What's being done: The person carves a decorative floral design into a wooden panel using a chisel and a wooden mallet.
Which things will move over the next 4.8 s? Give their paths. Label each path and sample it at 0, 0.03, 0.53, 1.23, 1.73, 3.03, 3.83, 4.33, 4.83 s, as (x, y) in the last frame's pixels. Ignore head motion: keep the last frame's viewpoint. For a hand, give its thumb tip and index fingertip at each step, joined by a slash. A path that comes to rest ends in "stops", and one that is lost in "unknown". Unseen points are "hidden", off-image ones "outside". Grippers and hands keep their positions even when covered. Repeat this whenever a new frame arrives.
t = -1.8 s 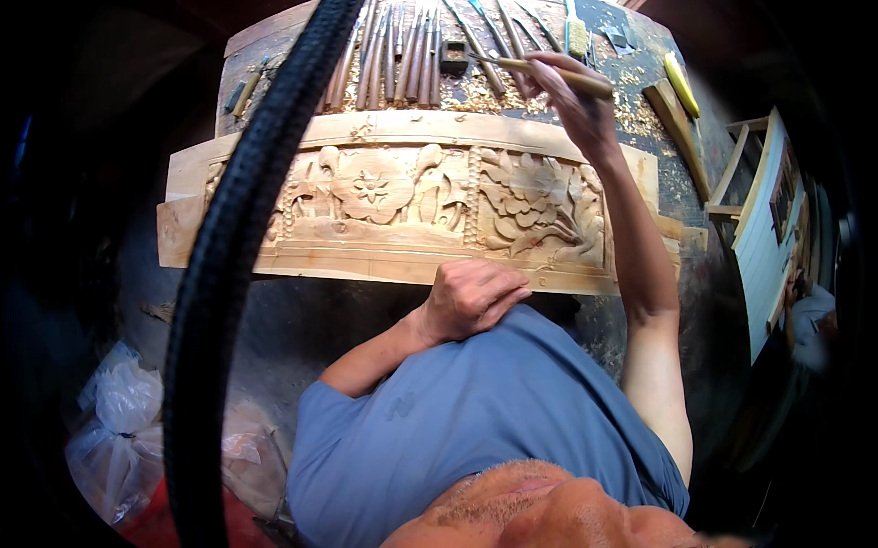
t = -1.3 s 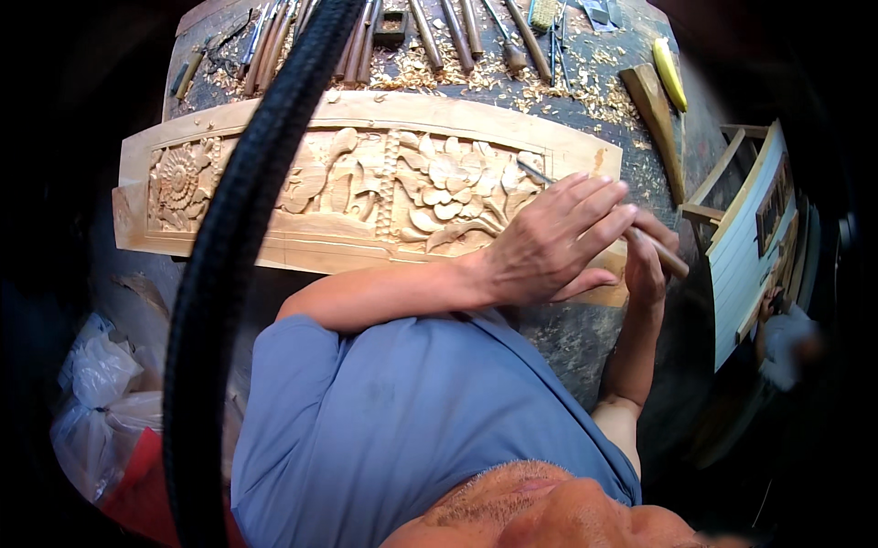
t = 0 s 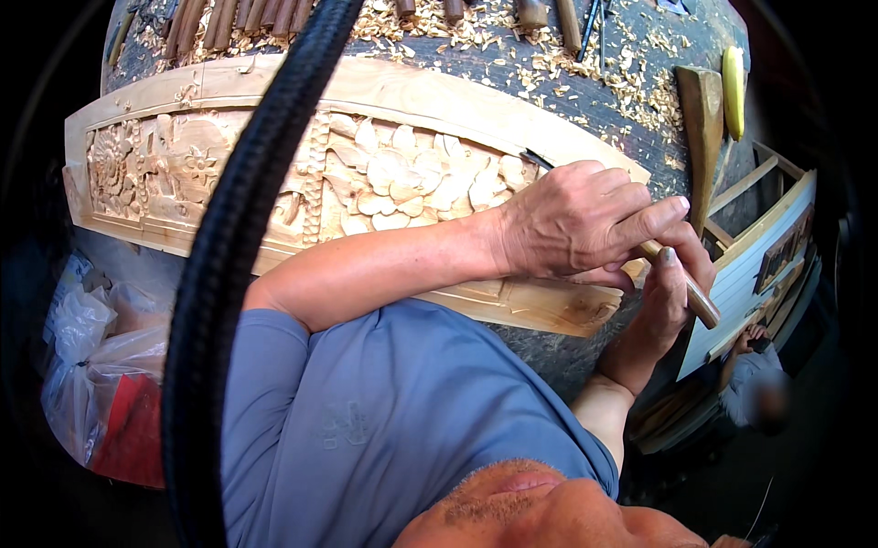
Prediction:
long wooden-handled chisel: (639, 244) (639, 244) (641, 246) (639, 233) (600, 213) (609, 215) (615, 223) (585, 197) (613, 219)
left hand: (637, 268)/(690, 204) (636, 268)/(690, 204) (640, 271)/(688, 195) (653, 295)/(675, 192) (654, 233)/(636, 169) (666, 272)/(659, 214) (645, 301)/(680, 205) (651, 250)/(651, 167) (642, 308)/(679, 208)
right hand: (670, 254)/(644, 230) (670, 254)/(644, 230) (662, 253)/(651, 223) (664, 239)/(648, 218) (632, 224)/(616, 204) (646, 223)/(630, 203) (655, 230)/(645, 208) (623, 214)/(613, 186) (651, 238)/(650, 210)

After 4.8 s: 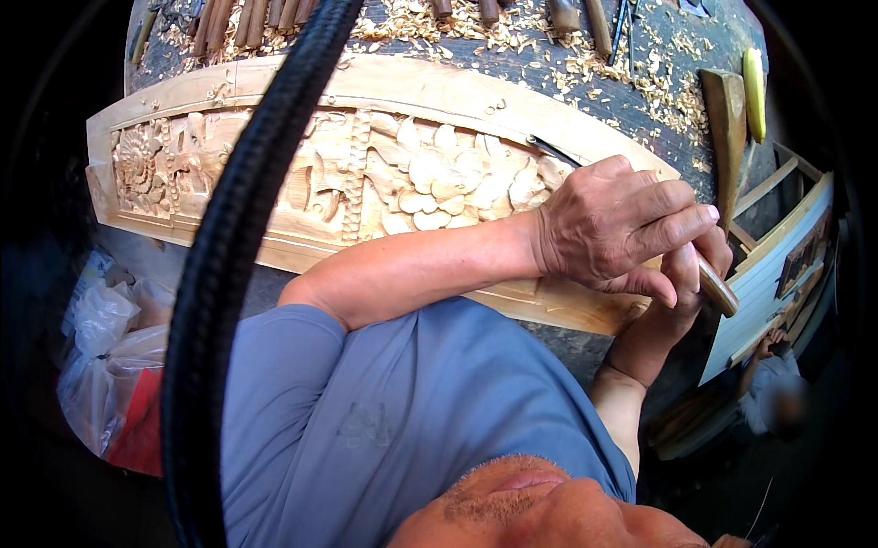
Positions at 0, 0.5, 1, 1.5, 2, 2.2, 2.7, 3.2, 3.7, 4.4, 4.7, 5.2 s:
long wooden-handled chisel: (645, 222) (630, 213) (630, 209) (634, 210) (625, 205) (592, 177) (624, 211) (615, 197) (651, 215) (659, 121) outside outside
left hand: (672, 309)/(707, 212) (671, 307)/(687, 200) (684, 269)/(689, 184) (653, 296)/(694, 179) (665, 277)/(674, 169) (655, 235)/(640, 135) (650, 291)/(689, 180) (658, 267)/(666, 155) (659, 285)/(703, 208) (552, 225)/(545, 200) (554, 217)/(538, 200) (562, 211)/(564, 204)
right hand: (680, 241)/(679, 213) (667, 224)/(667, 202) (658, 209)/(649, 195) (668, 212)/(653, 193) (657, 208)/(642, 185) (615, 179)/(599, 164) (647, 220)/(648, 189) (639, 192)/(626, 177) (685, 238)/(675, 199) (718, 128)/(652, 87) outside outside

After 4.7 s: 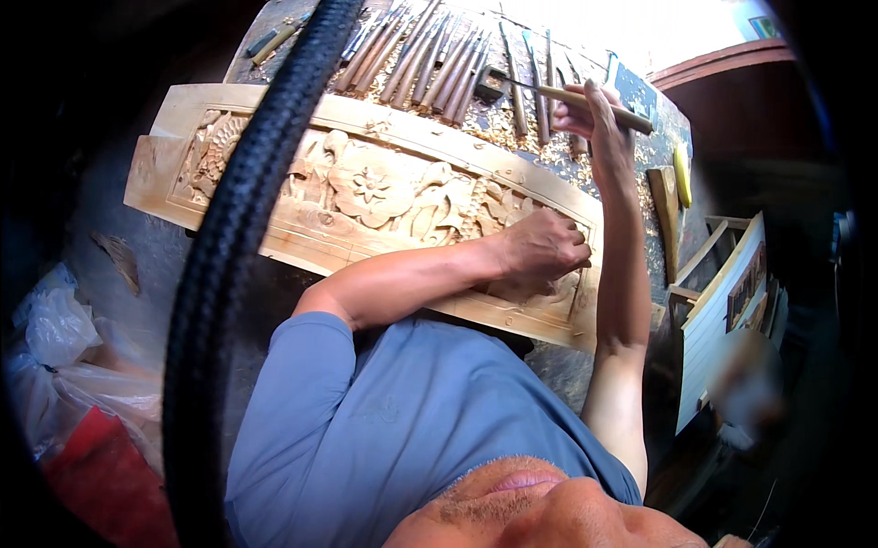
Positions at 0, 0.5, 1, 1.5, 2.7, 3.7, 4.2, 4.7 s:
long wooden-handled chisel: (576, 100) (559, 86) (562, 98) (644, 218) (636, 275) (650, 270) (656, 256) (649, 262)
left hand: (578, 262)/(568, 252) (579, 263)/(579, 258) (579, 249)/(573, 249) (579, 257)/(567, 254) (657, 319)/(666, 263) (650, 310)/(665, 244) (658, 297)/(674, 228) (659, 299)/(664, 233)
right hand: (589, 86)/(568, 89) (554, 69)/(546, 77) (559, 84)/(556, 81) (657, 224)/(651, 209) (661, 285)/(641, 270) (668, 270)/(648, 262) (673, 253)/(655, 247) (665, 258)/(645, 257)

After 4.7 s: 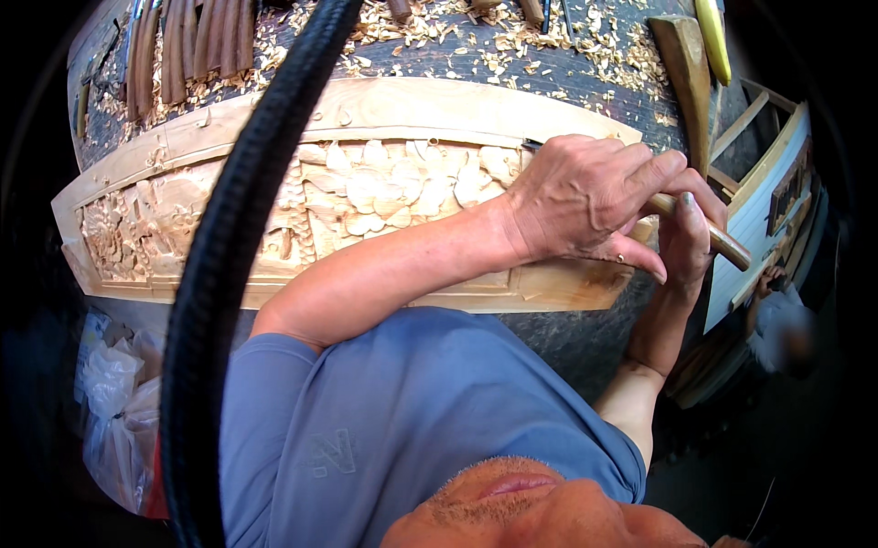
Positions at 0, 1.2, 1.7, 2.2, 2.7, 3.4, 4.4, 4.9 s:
long wooden-handled chisel: (650, 203) (647, 229) (650, 236) (646, 213) (640, 200) (645, 200) (637, 194) (643, 201)
left hand: (658, 279)/(683, 160) (643, 302)/(685, 192) (645, 306)/(682, 192) (665, 267)/(672, 182) (674, 228)/(662, 168) (665, 236)/(647, 192) (661, 223)/(649, 190) (664, 230)/(652, 196)
right hand: (684, 199)/(647, 184) (684, 225)/(646, 209) (685, 229)/(652, 214) (684, 208)/(650, 195) (677, 195)/(646, 180) (816, 323)/(751, 169) (804, 282)/(735, 175) (814, 322)/(741, 183)

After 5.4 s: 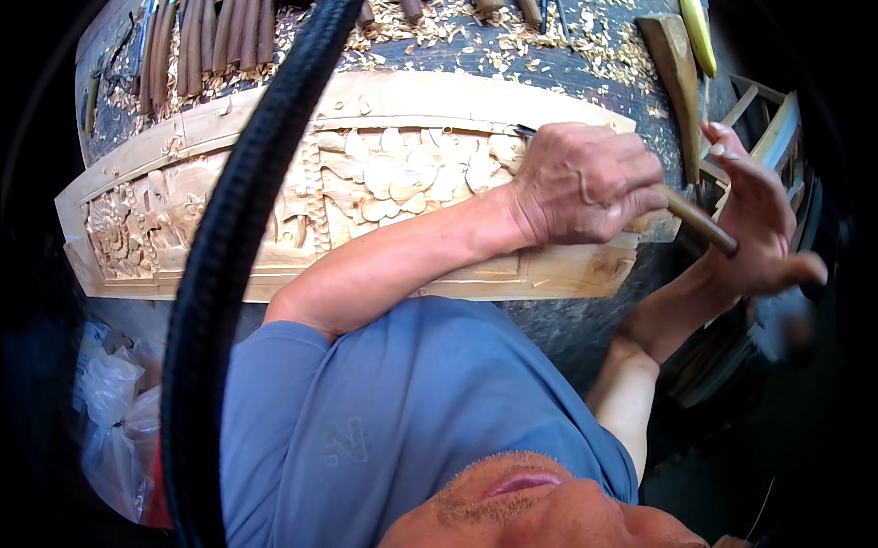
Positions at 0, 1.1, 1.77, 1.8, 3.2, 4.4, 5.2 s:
long wooden-handled chisel: (639, 185) (618, 188) (616, 269) (619, 272) outside outside outside
left hand: (658, 203)/(642, 182) (653, 206)/(624, 191) (640, 313)/(632, 279) (643, 316)/(634, 280) outside (135, 42)/(139, 41) (150, 38)/(146, 35)
right hand: (817, 297)/(734, 152) (773, 224)/(724, 159) (643, 185)/(643, 177) (642, 186)/(643, 177) (645, 166)/(641, 170) (654, 165)/(654, 158) (678, 96)/(691, 97)

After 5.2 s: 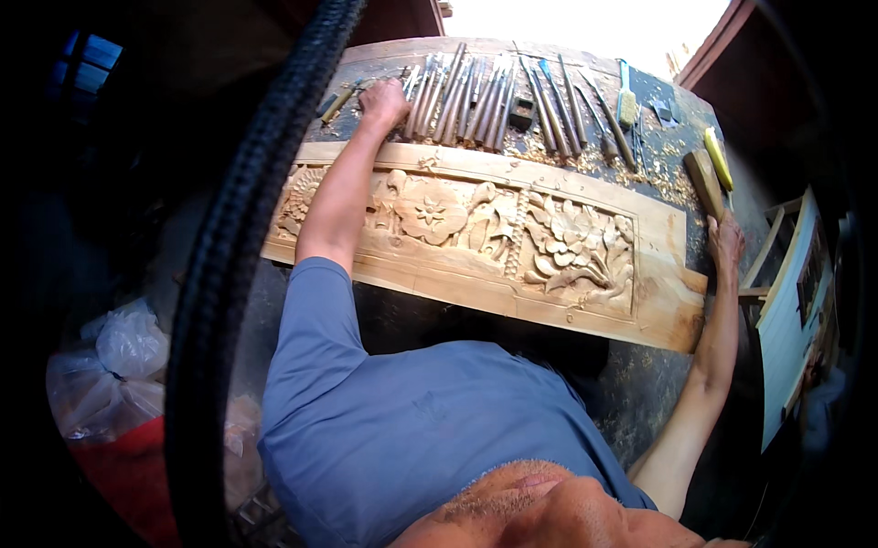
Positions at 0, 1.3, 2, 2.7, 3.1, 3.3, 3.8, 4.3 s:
wooden mallet: (708, 189) (706, 288) (703, 290) (701, 289) (701, 288) (701, 288) (727, 246) (724, 214)
small dark chisel: hidden hidden hidden (609, 176) (613, 182) (616, 183) (651, 188) (655, 185)
left hand: (397, 99)/(390, 95) (491, 83)/(490, 79) (521, 102)/(519, 98) (629, 198)/(627, 196) (631, 203)/(628, 199) (635, 205)/(631, 199) (651, 209)/(639, 198) (654, 210)/(640, 199)
right hand: (712, 213)/(721, 212) (681, 289)/(676, 281) (680, 287)/(673, 279) (677, 287)/(666, 281) (673, 287)/(665, 280) (673, 285)/(669, 274) (715, 261)/(737, 244) (730, 221)/(749, 195)

